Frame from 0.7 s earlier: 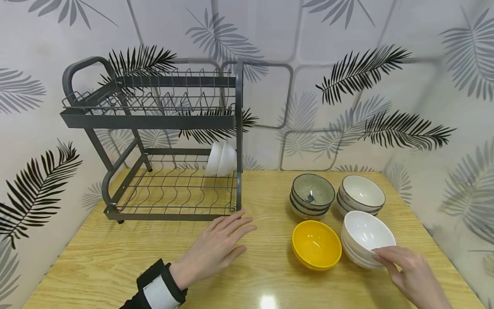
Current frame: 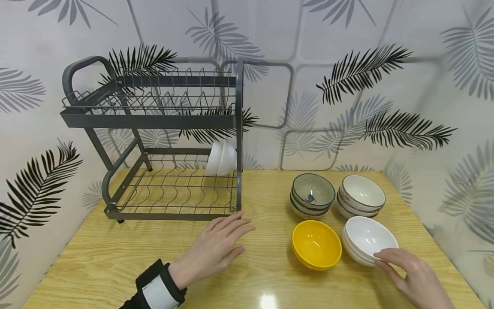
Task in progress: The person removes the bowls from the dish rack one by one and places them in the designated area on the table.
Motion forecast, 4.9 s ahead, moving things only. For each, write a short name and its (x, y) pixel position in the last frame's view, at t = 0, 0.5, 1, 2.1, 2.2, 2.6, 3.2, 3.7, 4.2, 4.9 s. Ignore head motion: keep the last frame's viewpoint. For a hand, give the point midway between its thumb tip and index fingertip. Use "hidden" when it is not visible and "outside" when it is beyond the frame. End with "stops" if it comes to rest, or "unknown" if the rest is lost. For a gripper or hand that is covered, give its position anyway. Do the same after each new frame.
left hand: (251, 231) (247, 228) (240, 219) (223, 197) (220, 193) (215, 181) (212, 168) (214, 166) (216, 165) (217, 163)
right hand: (362, 251) (356, 241) (335, 234) (310, 229) (307, 229) (303, 229) (302, 229) stops

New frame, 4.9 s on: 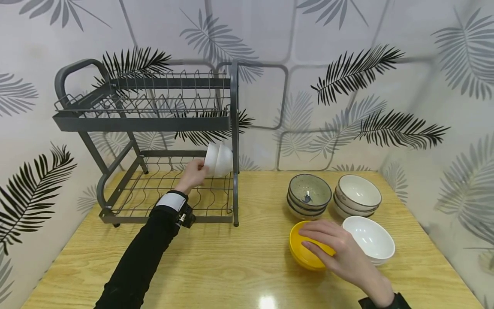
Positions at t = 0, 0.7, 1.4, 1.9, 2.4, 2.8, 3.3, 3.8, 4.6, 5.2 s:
white bowl: (212, 160) (205, 160) (195, 160) (198, 164) (202, 166) (204, 169) (213, 175) (231, 185) (249, 202) (253, 211)
left hand: (213, 165) (204, 162) (196, 162) (198, 169) (201, 174) (203, 178) (211, 188) (225, 200) (239, 216) (243, 223)
right hand: (297, 233) (300, 234) (299, 234) (300, 234) (301, 234) (302, 232) (301, 231) (300, 228) (304, 221) (302, 222)

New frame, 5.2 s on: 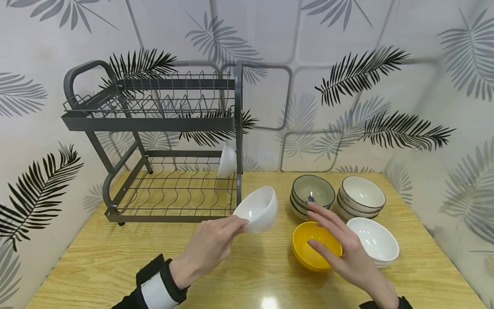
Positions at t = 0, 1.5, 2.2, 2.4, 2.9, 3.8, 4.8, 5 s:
white bowl: (256, 210) (273, 234) (282, 236) (294, 230) (334, 219) (373, 234) (376, 236) (376, 236)
left hand: (246, 223) (260, 242) (269, 245) (268, 241) (259, 233) (248, 222) (223, 179) (224, 175)
right hand: (305, 222) (288, 237) (295, 248) (303, 244) (338, 235) (369, 247) (338, 231) (332, 230)

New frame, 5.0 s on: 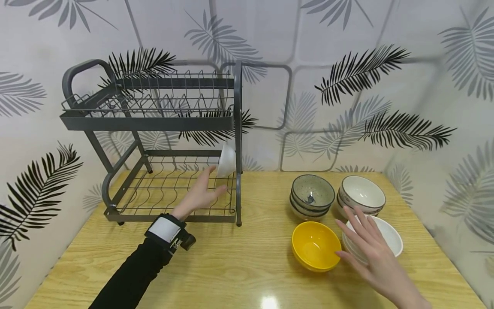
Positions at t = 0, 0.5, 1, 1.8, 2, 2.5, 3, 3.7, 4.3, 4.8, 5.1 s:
white bowl: (226, 160) (226, 160) (227, 160) (224, 160) (220, 158) (213, 161) (217, 170) (242, 187) (265, 209) (314, 207) (349, 213)
left hand: (223, 174) (227, 168) (229, 167) (221, 164) (216, 160) (210, 166) (215, 176) (243, 200) (262, 222) (257, 209) (251, 205)
right hand: (331, 230) (322, 229) (313, 227) (314, 227) (314, 227) (313, 226) (309, 221) (282, 209) (275, 224) (318, 225) (347, 231)

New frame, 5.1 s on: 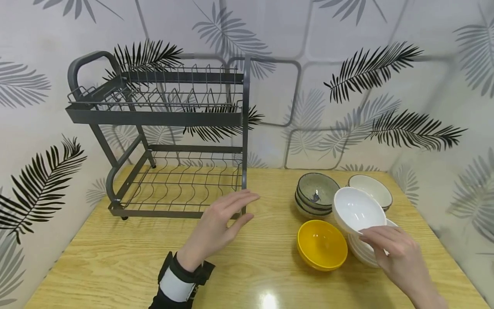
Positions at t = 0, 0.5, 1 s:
white bowl: (359, 213) (382, 227) (384, 233)
right hand: (355, 231) (375, 241) (376, 248)

